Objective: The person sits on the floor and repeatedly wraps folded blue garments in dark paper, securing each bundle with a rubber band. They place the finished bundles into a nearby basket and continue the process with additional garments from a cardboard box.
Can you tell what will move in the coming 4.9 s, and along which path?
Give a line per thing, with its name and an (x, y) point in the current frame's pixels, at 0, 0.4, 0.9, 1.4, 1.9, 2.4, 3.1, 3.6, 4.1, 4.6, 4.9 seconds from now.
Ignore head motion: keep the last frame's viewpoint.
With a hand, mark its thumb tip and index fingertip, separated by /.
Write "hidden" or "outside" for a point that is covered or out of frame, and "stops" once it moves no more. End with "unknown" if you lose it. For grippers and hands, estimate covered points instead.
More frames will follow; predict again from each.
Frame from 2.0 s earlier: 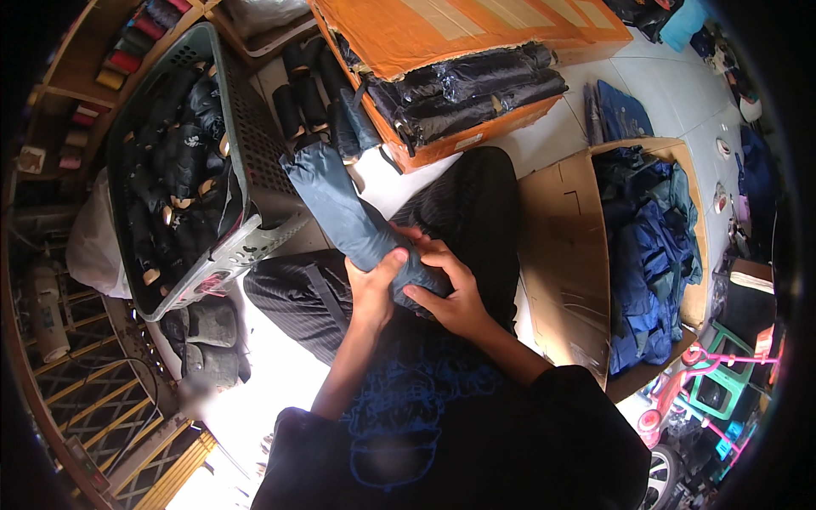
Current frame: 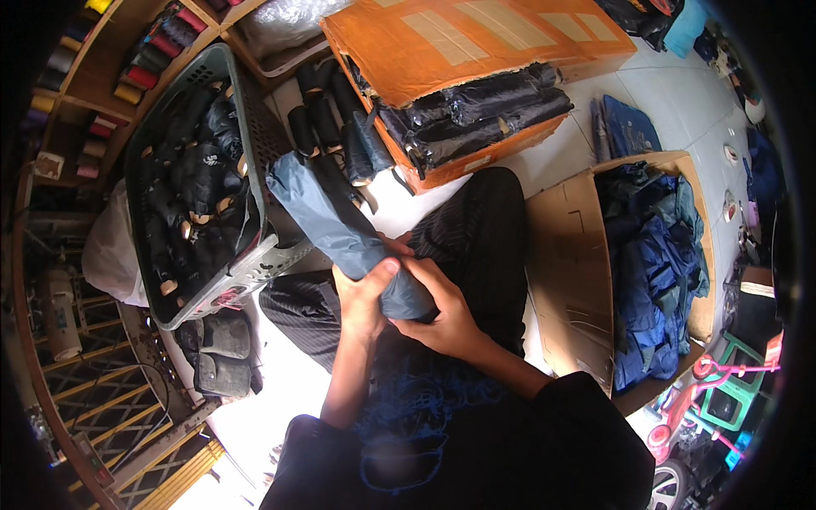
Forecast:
folded umbrella in a blue-grey sleeve: (351, 240) (377, 251) (380, 254) (361, 263) (354, 238) (354, 226) (385, 236) (380, 237) (415, 220) (412, 231) (400, 226)
left hand: (393, 263)/(385, 239) (414, 268)/(409, 255) (414, 269)/(405, 251) (422, 284)/(414, 255) (386, 261)/(389, 233) (413, 259)/(403, 237) (436, 268)/(426, 249) (394, 301)/(413, 267) (415, 286)/(404, 263) (406, 286)/(405, 274) (398, 278)/(396, 267)
right hand: (396, 319)/(401, 261) (437, 296)/(424, 270) (453, 281)/(427, 269) (438, 296)/(421, 266) (404, 295)/(409, 258) (421, 273)/(420, 245) (478, 251)/(441, 230) (416, 232)/(380, 225) (411, 215)/(405, 210) (404, 221)/(408, 215) (400, 222)/(400, 214)

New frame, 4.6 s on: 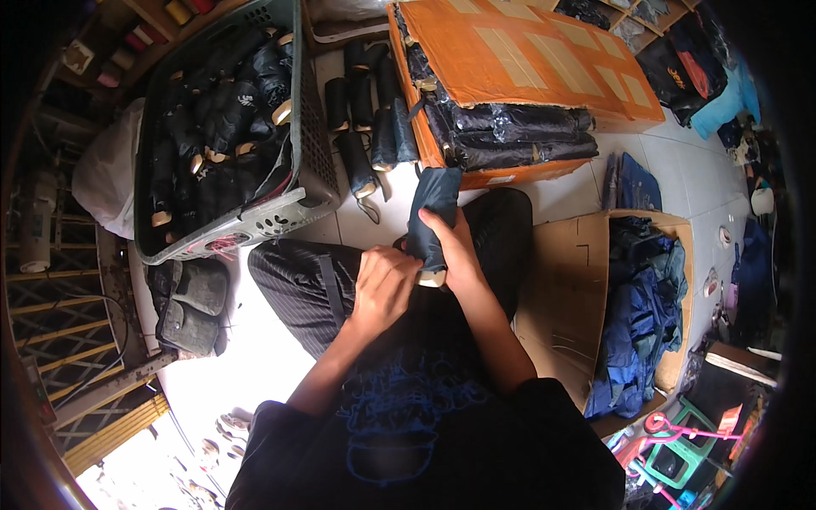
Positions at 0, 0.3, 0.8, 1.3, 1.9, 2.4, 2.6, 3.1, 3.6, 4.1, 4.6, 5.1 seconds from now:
folded umbrella in a blue-grey sleeve: (432, 223) (421, 216) (416, 217) (400, 223) (398, 219) (383, 171) (388, 141) (383, 141) (378, 128) (381, 134) (385, 140) (385, 140)
left hand: (415, 274)/(419, 262) (408, 265)/(412, 253) (409, 259)/(410, 252) (394, 273)/(395, 267) (404, 270)/(386, 238) (386, 252)/(381, 238) (379, 256)/(378, 245) (379, 201)/(368, 166) (383, 210)/(376, 170) (383, 212)/(375, 171) (390, 219)/(382, 177) (391, 216)/(382, 175)
right hand: (426, 211)/(427, 208) (422, 212)/(421, 205) (407, 218)/(412, 215) (397, 221)/(399, 224) (406, 223)/(404, 216) (381, 190)/(389, 176) (383, 176)/(383, 170) (393, 192)/(389, 182) (386, 165)/(384, 142) (383, 144)/(381, 126) (375, 98)/(370, 67) (353, 128)/(346, 107)

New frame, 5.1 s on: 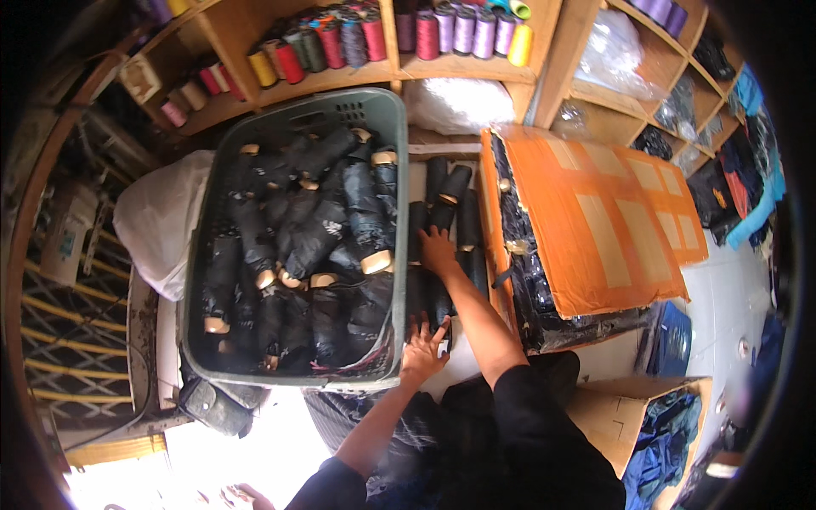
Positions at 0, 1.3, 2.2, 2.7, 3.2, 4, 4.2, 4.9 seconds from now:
folded blue-grey umbrella with a tan handle: (367, 213) (354, 207) (491, 420) (516, 426) (489, 430) (510, 439) (544, 450) (534, 441)
blue-grey fabric umbrella sleeve: hidden hidden hidden hidden (621, 501) (558, 415) (558, 415) (530, 390)
left hand: (447, 356)/(448, 317) (336, 216)/(346, 212) (412, 432)/(469, 393) (515, 456)/(510, 408) (490, 443)/(485, 413) (508, 448)/(511, 425) (534, 438)/(540, 428) (509, 400)/(497, 388)
right hand: (426, 256)/(423, 231) (479, 404)/(483, 386) (480, 497)/(528, 450) (509, 507)/(540, 474) (623, 504)/(628, 501) (541, 465)/(528, 438) (561, 459)/(545, 437) (552, 447)/(526, 421)

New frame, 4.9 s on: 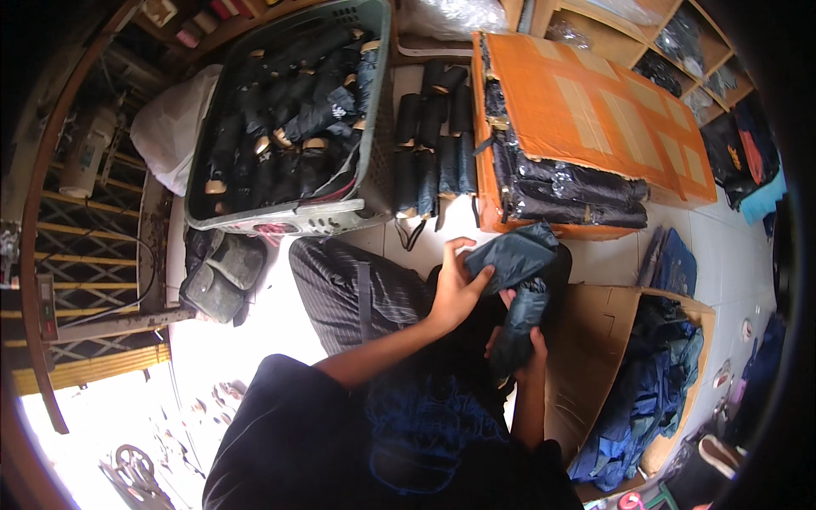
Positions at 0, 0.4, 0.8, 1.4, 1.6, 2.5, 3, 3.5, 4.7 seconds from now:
folded blue-grey umbrella with a tan handle: (520, 325) (467, 293) (469, 287) (468, 316) (472, 314) (478, 330) (466, 317) (458, 320) (460, 344)
blue-grey fabric umbrella sleeve: (513, 255) (429, 282) (433, 279) (437, 298) (441, 299) (424, 262) (438, 247) (445, 252) (482, 280)
left hand: (491, 267)/(478, 251) (426, 313)/(431, 288) (422, 308)/(426, 286) (432, 294)/(427, 290) (437, 304)/(435, 297) (444, 304)/(443, 297) (442, 286)/(426, 267) (440, 298)/(450, 285) (462, 328)/(453, 323)
right hand: (537, 328)/(512, 299) (480, 281)/(458, 271) (480, 270)/(456, 268) (476, 308)/(462, 306) (481, 305)/(464, 301) (470, 335)/(480, 303) (450, 327)/(481, 292) (443, 332)/(472, 292) (477, 350)/(486, 333)

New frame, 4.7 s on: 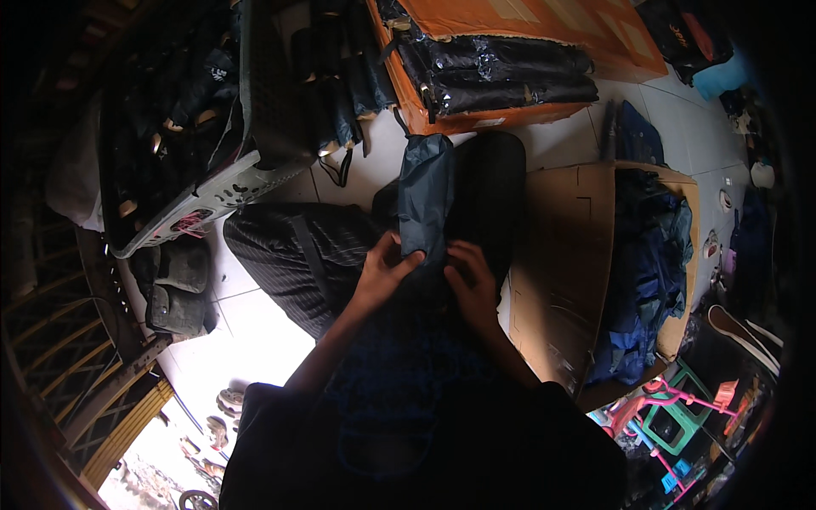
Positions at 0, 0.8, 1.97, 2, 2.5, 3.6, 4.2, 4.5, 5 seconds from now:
folded blue-grey umbrella with a tan handle: (425, 270) (412, 262) (390, 248) (389, 248) (398, 238) (411, 214) (379, 238) (372, 243) (368, 244)
blue-grey fabric umbrella sleeve: (425, 194) (388, 183) (335, 162) (337, 162) (361, 146) (372, 134) (317, 149) (306, 171) (295, 187)
left hand: (420, 252)/(410, 250) (402, 221)/(408, 216) (351, 211)/(371, 194) (351, 211)/(369, 192) (365, 229)/(358, 218) (386, 212)/(381, 203) (346, 193)/(369, 171) (355, 214)/(361, 192) (373, 243)/(364, 207)
right hand: (445, 271)/(448, 250) (410, 267)/(419, 245) (382, 245)/(393, 205) (380, 245)/(391, 203) (387, 233)/(402, 181) (397, 220)/(418, 184) (370, 241)/(370, 207) (361, 249)/(362, 207) (359, 264)/(373, 218)

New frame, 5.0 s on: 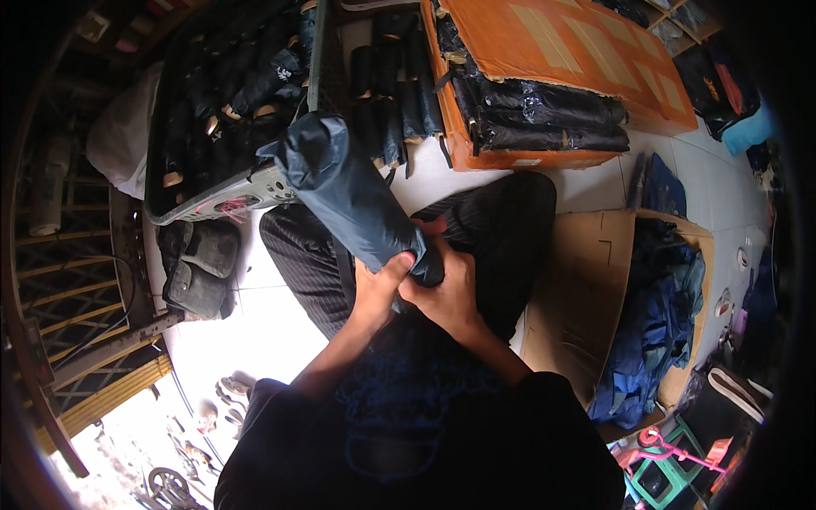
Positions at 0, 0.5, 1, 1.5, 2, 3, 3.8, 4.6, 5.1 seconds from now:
folded blue-grey umbrella with a tan handle: (405, 255) (399, 249) (398, 251) (395, 252) (393, 235) (380, 233) (383, 208) (374, 223) (382, 210)
blue-grey fabric umbrella sleeve: (347, 191) (338, 172) (339, 188) (346, 204) (362, 185) (342, 195) (366, 184) (365, 199) (377, 192)
left hand: (412, 254)/(407, 221) (392, 239)/(395, 215) (392, 249)/(399, 217) (416, 255)/(417, 240) (411, 241)/(404, 228) (407, 252)/(399, 236) (379, 226)/(381, 198) (389, 278)/(351, 205) (405, 263)/(359, 200)
right hand: (395, 272)/(412, 233) (399, 269)/(405, 233) (404, 273)/(403, 235) (405, 272)/(428, 238) (404, 270)/(403, 245) (398, 270)/(400, 240) (398, 255)/(412, 221) (401, 254)/(399, 239) (406, 245)/(408, 230)

